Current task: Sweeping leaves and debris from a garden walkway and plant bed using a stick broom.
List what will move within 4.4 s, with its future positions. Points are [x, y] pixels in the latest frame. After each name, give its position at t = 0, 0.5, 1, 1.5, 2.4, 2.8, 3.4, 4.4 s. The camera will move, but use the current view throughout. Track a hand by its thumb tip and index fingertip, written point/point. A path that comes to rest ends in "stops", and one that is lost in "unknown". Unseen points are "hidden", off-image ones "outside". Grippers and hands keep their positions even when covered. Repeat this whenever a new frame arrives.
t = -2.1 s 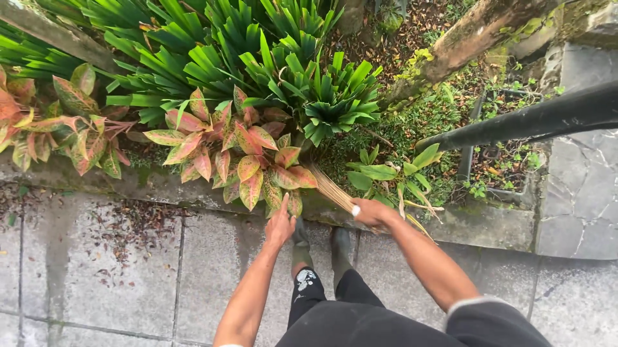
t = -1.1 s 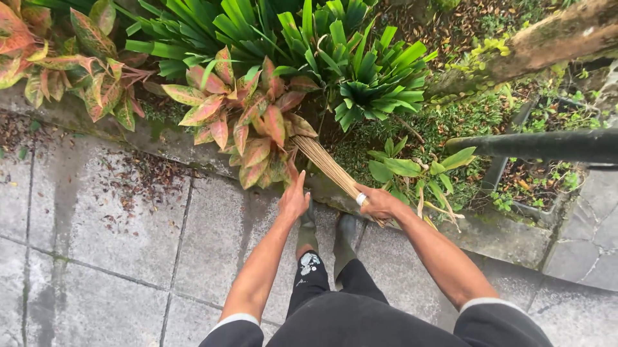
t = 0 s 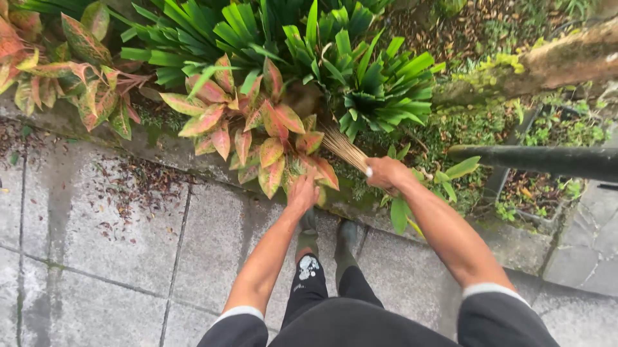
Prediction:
stick broom with white binding: [350, 154] [359, 174] [356, 164] [362, 183] [355, 194] [349, 194] [342, 194] [285, 216]
left hand: [317, 190]/[313, 168] [310, 198]/[306, 176] [299, 204]/[295, 183] [292, 207]/[284, 186] [289, 215]/[277, 192] [288, 216]/[276, 194] [277, 216]/[265, 193] [233, 227]/[230, 200]
right hand: [368, 181]/[365, 161] [377, 210]/[375, 189] [367, 202]/[372, 180] [371, 223]/[379, 199] [366, 226]/[367, 205] [363, 230]/[363, 206] [345, 224]/[350, 210] [279, 250]/[283, 236]

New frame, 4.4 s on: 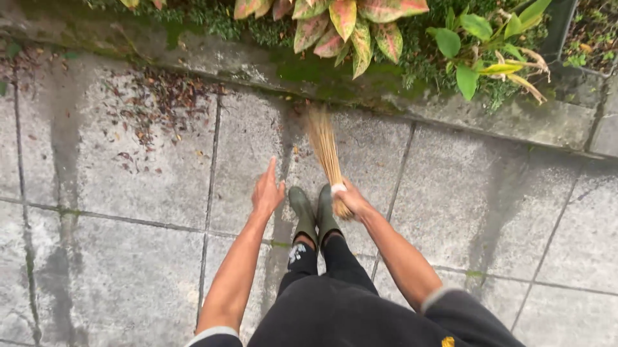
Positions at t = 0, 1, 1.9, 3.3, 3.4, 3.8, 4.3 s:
stick broom with white binding: [329, 160] [371, 196] [300, 118] [252, 115] [269, 121] [251, 96] outside
left hand: [282, 183]/[271, 157] [273, 184]/[264, 156] [250, 186]/[232, 162] [227, 178]/[203, 156] [226, 176]/[200, 154] [232, 168]/[208, 147] [218, 100]/[194, 74]
right hand: [334, 195]/[332, 181] [354, 202]/[354, 205] [287, 142]/[291, 138] [255, 147]/[259, 139] [258, 147]/[263, 143] [280, 142]/[278, 117] [276, 22]/[280, 4]

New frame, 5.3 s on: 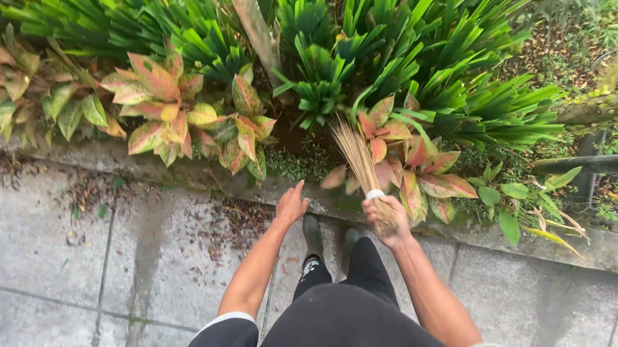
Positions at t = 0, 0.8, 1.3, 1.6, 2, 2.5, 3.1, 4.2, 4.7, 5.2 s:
stick broom with white binding: [365, 173] [421, 175] [412, 178] [372, 166] [384, 139] [390, 121] [381, 144] [374, 113] [362, 91] [367, 111]
left hand: [307, 200]/[301, 180] [344, 148]/[345, 145] [336, 117]/[345, 103] [307, 125]/[312, 107] [307, 129]/[309, 112] [315, 132]/[320, 114] [310, 130]/[313, 115] [314, 130]/[314, 117] [312, 132]/[313, 120] [309, 136]/[310, 125]
right hand: [380, 197]/[369, 196] [464, 222]/[436, 211] [440, 240]/[416, 221] [401, 225]/[385, 207] [388, 176]/[390, 155] [395, 160]/[397, 136] [399, 184]/[402, 157] [388, 140]/[389, 119] [362, 125]/[370, 102] [375, 134]/[378, 117]

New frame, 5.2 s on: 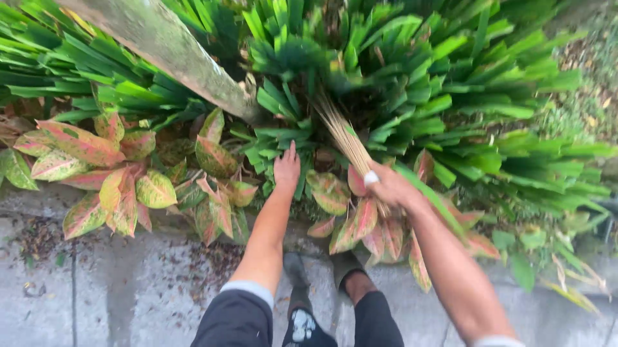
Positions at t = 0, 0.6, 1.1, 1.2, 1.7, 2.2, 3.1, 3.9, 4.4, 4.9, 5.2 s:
stick broom with white binding: [355, 154] [344, 193] [349, 202] [362, 211] [340, 237] [339, 230] [407, 215] [382, 211] [356, 147] [341, 161] [349, 158]
left hand: [294, 169]/[294, 155] [294, 166]/[294, 155] [297, 166]/[297, 154] [299, 162]/[298, 152] [281, 174]/[287, 159] [268, 200]/[266, 177] [320, 188]/[319, 162] [314, 182]/[318, 158] [302, 188]/[305, 161] [291, 188]/[292, 161] [284, 192]/[284, 166]
right hand: [366, 182]/[368, 158] [362, 234]/[364, 206] [365, 242]/[364, 221] [383, 255]/[383, 225] [363, 273]/[361, 240] [362, 270]/[358, 240] [433, 279]/[432, 241] [400, 268]/[399, 233] [348, 154]/[349, 155] [350, 180]/[341, 176] [345, 181]/[352, 170]

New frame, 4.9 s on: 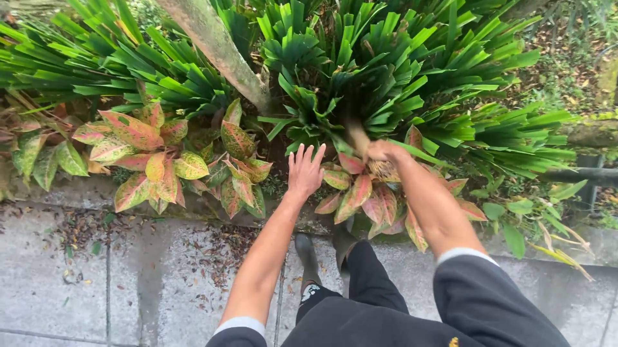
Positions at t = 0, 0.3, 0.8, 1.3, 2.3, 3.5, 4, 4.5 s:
stick broom with white binding: [363, 145] [374, 139] [379, 187] [364, 175] [354, 138] [353, 145] [348, 137] [299, 115]
left hand: [321, 169]/[321, 142] [315, 174]/[314, 148] [313, 182]/[311, 156] [308, 195]/[298, 171] [316, 210]/[304, 187] [301, 139]/[302, 117] [291, 154]/[278, 138] [292, 147]/[277, 135]
right hand: [373, 163]/[364, 159] [371, 162]/[377, 151] [395, 218]/[395, 194] [387, 211]/[388, 183] [371, 166]/[371, 150] [402, 191]/[386, 162] [386, 172]/[375, 150] [301, 138]/[299, 127]

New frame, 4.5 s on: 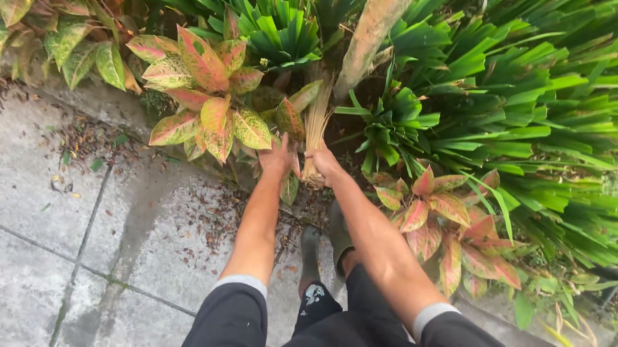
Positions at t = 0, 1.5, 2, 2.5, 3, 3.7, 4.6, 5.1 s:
stick broom with white binding: [316, 130] [335, 178] [341, 174] [352, 188] [328, 181] [337, 218] [317, 245] [317, 249]
left hand: [293, 153]/[284, 134] [279, 174]/[282, 146] [285, 179]/[289, 151] [276, 189]/[275, 160] [278, 206]/[273, 175] [279, 227]/[270, 198] [270, 235]/[272, 205] [271, 232]/[277, 203]
right hand: [308, 153]/[310, 141] [338, 212]/[345, 190] [339, 206]/[350, 188] [346, 223]/[358, 208] [324, 225]/[339, 199] [346, 254]/[348, 229] [322, 286]/[332, 261] [320, 292]/[331, 269]

